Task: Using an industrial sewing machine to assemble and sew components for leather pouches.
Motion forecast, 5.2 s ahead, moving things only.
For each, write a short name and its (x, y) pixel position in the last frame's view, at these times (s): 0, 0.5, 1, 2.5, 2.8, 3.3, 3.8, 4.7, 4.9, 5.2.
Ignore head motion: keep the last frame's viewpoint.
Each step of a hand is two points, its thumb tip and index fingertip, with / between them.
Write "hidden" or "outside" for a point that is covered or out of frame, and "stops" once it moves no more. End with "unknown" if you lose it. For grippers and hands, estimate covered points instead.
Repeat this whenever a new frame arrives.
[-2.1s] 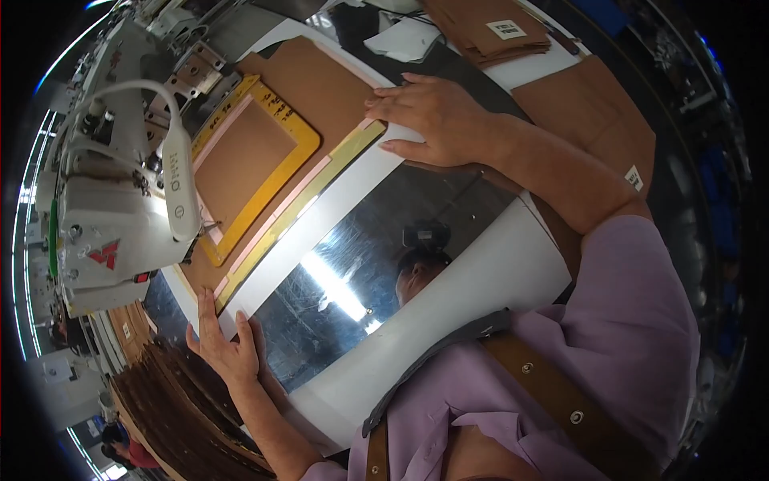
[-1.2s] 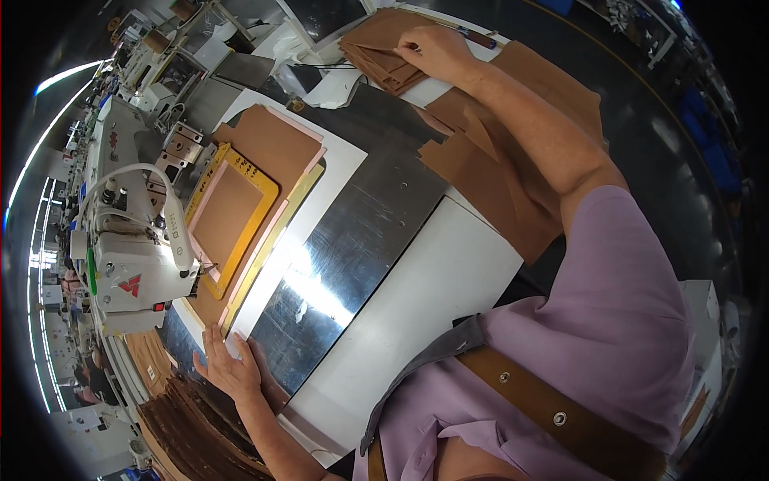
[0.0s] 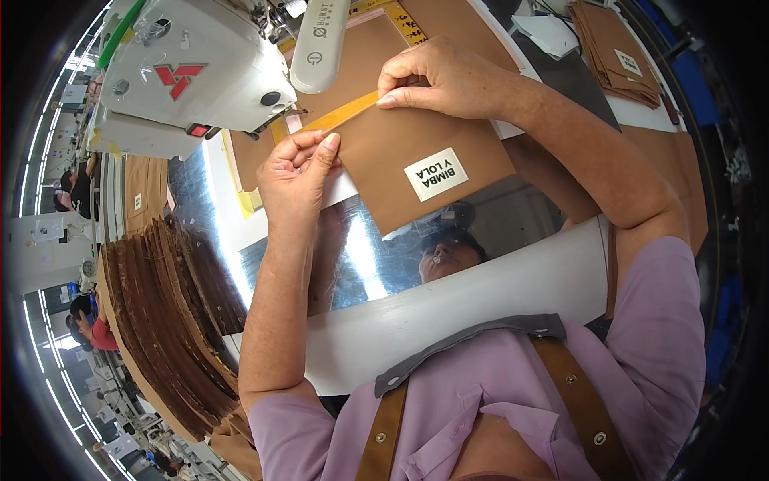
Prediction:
small brown pocket piece with white label: (418, 150) (408, 116) (373, 95) (349, 76) (349, 86) (324, 106) (332, 100) (338, 100) (339, 99) (345, 93)
large brown notched pouch panel: (354, 66) (354, 66) (354, 66) (354, 66) (354, 66) (354, 66) (354, 66) (368, 131) (370, 127) (373, 127)
white template board with yellow tape: (336, 183) (336, 183) (336, 183) (336, 183) (336, 183) (336, 183) (336, 183) (367, 147) stops
left hand: (333, 137)/(328, 132) (250, 140)/(247, 136) (241, 88)/(236, 86) (242, 93)/(233, 90) (244, 90)/(234, 88) (244, 85)/(233, 82) (253, 107)/(237, 96) (325, 156)/(304, 123) stops
right hand: (385, 108)/(394, 101) (352, 67)/(356, 65) (317, 55)/(323, 50) (381, 17)/(383, 17) (376, 21)/(382, 21) (303, 79)/(298, 65) (300, 82)/(289, 59) (299, 82)/(285, 63) (297, 84)/(283, 65) (294, 87)/(280, 68)

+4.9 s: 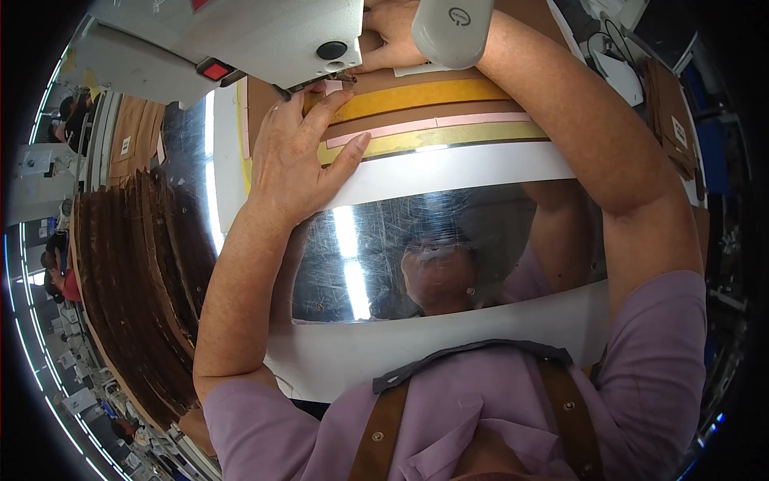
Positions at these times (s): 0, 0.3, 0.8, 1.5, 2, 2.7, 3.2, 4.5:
small brown pocket piece with white label: (390, 75) (398, 70) (400, 72) (408, 69) (409, 68) (408, 62) (406, 64) (434, 134)
large brown notched pouch panel: (402, 113) (403, 115) (407, 113) (419, 110) (419, 111) (421, 103) (420, 102) (432, 169)
white template board with yellow tape: (415, 138) (415, 139) (416, 137) (426, 135) (427, 135) (427, 127) (425, 126) (451, 245)
left hand: (357, 139)/(341, 94) (362, 138)/(341, 94) (385, 153)/(351, 92) (401, 148)/(366, 88) (413, 152)/(376, 89) (408, 144)/(374, 83) (409, 148)/(377, 82) (437, 269)/(400, 183)
right hand: (345, 44)/(331, 19) (340, 47)/(325, 22) (340, 52)/(326, 25) (353, 52)/(339, 23) (355, 54)/(343, 24) (355, 59)/(344, 26) (353, 63)/(342, 27) (400, 105)/(374, 73)

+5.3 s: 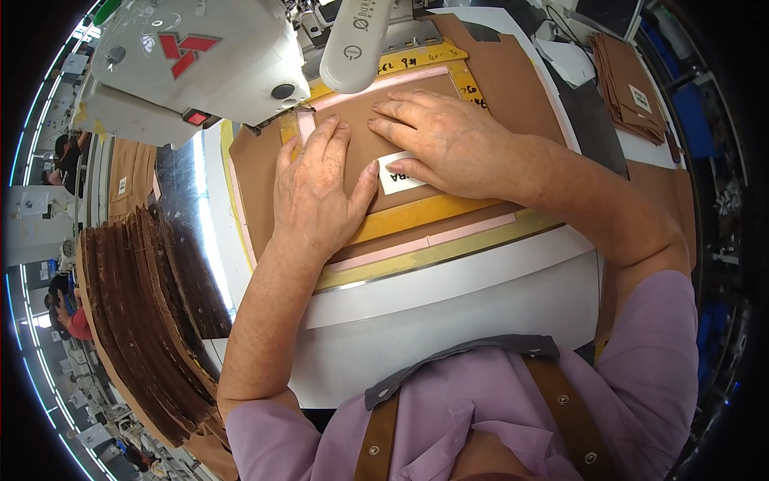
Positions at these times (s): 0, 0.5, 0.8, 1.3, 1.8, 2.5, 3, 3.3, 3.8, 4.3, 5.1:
small brown pocket piece with white label: (382, 147) (379, 143) (382, 141) (381, 143) (378, 143) (372, 149) (372, 155) (365, 162) (342, 175) (333, 165) (331, 167)
large brown notched pouch panel: (390, 198) (390, 198) (393, 200) (392, 201) (387, 204) (394, 204) (392, 200) (386, 202) (362, 208) (354, 209) (346, 207)
white template board with yellow tape: (415, 259) (416, 258) (417, 258) (415, 257) (421, 258) (432, 247) (419, 251) (406, 256) (374, 269) (362, 275) (355, 273)
left hand: (369, 168)/(343, 124) (366, 167)/(341, 120) (369, 171)/(351, 121) (370, 168)/(358, 121) (358, 173)/(347, 127) (327, 179)/(320, 136) (385, 172)/(368, 117) (380, 171)/(365, 116) (364, 173)/(356, 116) (361, 172)/(350, 115) (353, 175)/(342, 124)
right hand: (394, 170)/(376, 125) (391, 171)/(386, 116) (399, 170)/(397, 112) (406, 166)/(397, 114) (405, 167)/(395, 116) (419, 161)/(413, 109) (403, 169)/(400, 120) (398, 184)/(387, 133) (396, 215)/(389, 173) (402, 248)/(392, 207) (392, 220)/(387, 204)

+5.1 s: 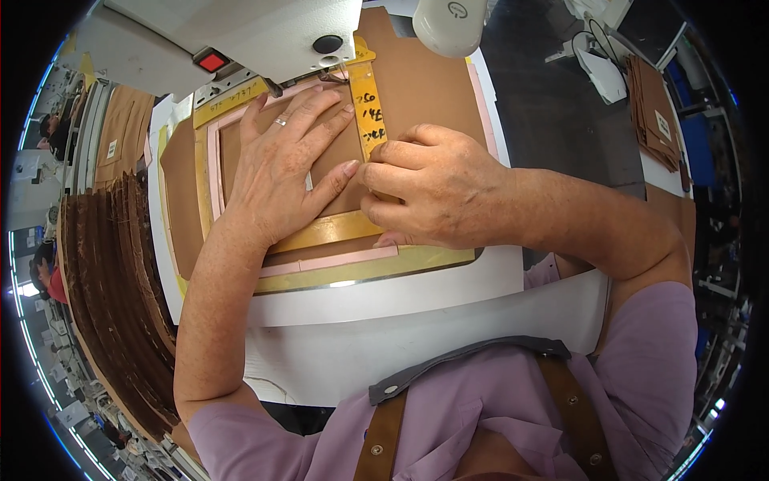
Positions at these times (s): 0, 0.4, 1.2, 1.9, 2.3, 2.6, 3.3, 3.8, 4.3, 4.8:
small brown pocket piece with white label: (327, 156) (300, 144) (270, 97) (271, 87) (251, 88) (255, 77) (357, 29) (562, 145) (650, 307) (650, 307)
large brown notched pouch panel: (339, 202) (320, 180) (290, 97) (289, 115) (285, 94) (292, 77) (393, 42) (543, 157) (644, 301) (644, 301)
white template board with yellow tape: (342, 272) (313, 256) (292, 187) (295, 148) (281, 161) (367, 136) stops
left hand: (350, 167)/(345, 108) (321, 146)/(320, 116) (294, 165)/(298, 126) (278, 126)/(284, 94) (180, 135)/(173, 123) (182, 142)/(177, 127) (247, 118)/(241, 119) (435, 283)/(402, 287) outside unknown
right hand: (387, 222)/(384, 204) (355, 221)/(350, 191) (333, 158)/(322, 117) (339, 114)/(332, 75) (371, 79)/(385, 31) (389, 66)/(418, 17) (502, 38)/(500, 40) (689, 125)/(684, 101) (698, 300)/(710, 296) (565, 304)/(585, 280)

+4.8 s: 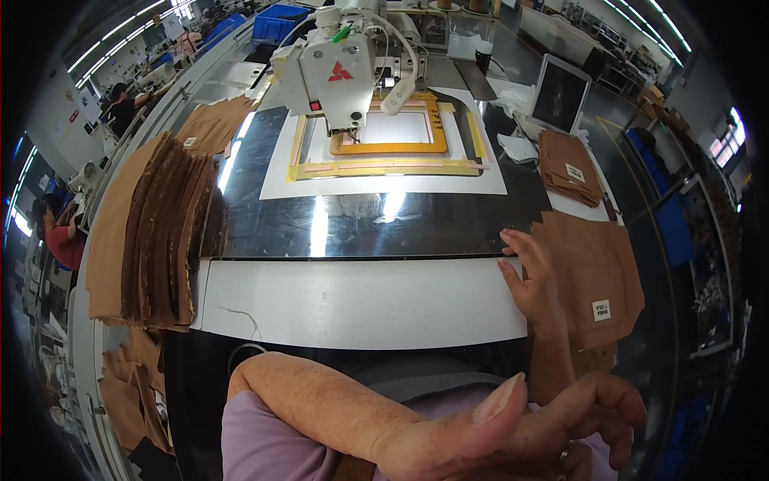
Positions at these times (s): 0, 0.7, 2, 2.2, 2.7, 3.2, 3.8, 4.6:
left hand: (425, 338)/(627, 421) (260, 316)/(559, 402) (449, 463)/outside (457, 460)/(531, 480) (129, 187)/(122, 188) (127, 184)/(126, 178) (338, 231)/(342, 219) (357, 226)/(359, 217)
right hand: (502, 263)/(507, 234) (468, 283)/(466, 260) (471, 277)/(469, 264) (472, 276)/(469, 263) (475, 282)/(470, 265) (505, 242)/(505, 227) (512, 148)/(515, 149) (522, 140)/(522, 141)

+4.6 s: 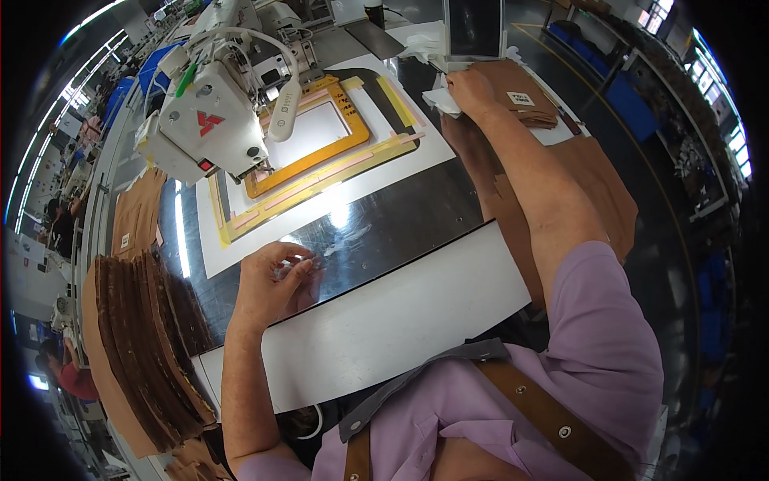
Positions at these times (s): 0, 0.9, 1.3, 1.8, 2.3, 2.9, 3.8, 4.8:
white template board with yellow tape: (324, 182) (324, 182) (323, 184) (314, 188) (313, 188) (321, 178) (256, 234) (256, 234)
large brown notched pouch panel: (108, 377) (108, 377) (108, 377) (108, 377) (108, 377) (108, 377) (108, 377) (92, 306)
left hand: (308, 265)/(307, 255) (310, 202)/(309, 193) (290, 187)/(285, 183) (334, 214)/(292, 182) (324, 210)/(283, 187) (323, 211)/(278, 185) (261, 217)/(235, 220) (95, 304)/(99, 289)
right hand: (448, 83)/(448, 84) (364, 227)/(352, 190) (348, 217)/(344, 169) (344, 210)/(338, 162) (342, 206)/(341, 159) (340, 202)/(349, 155) (371, 152)/(390, 119) (338, 185)/(332, 192)

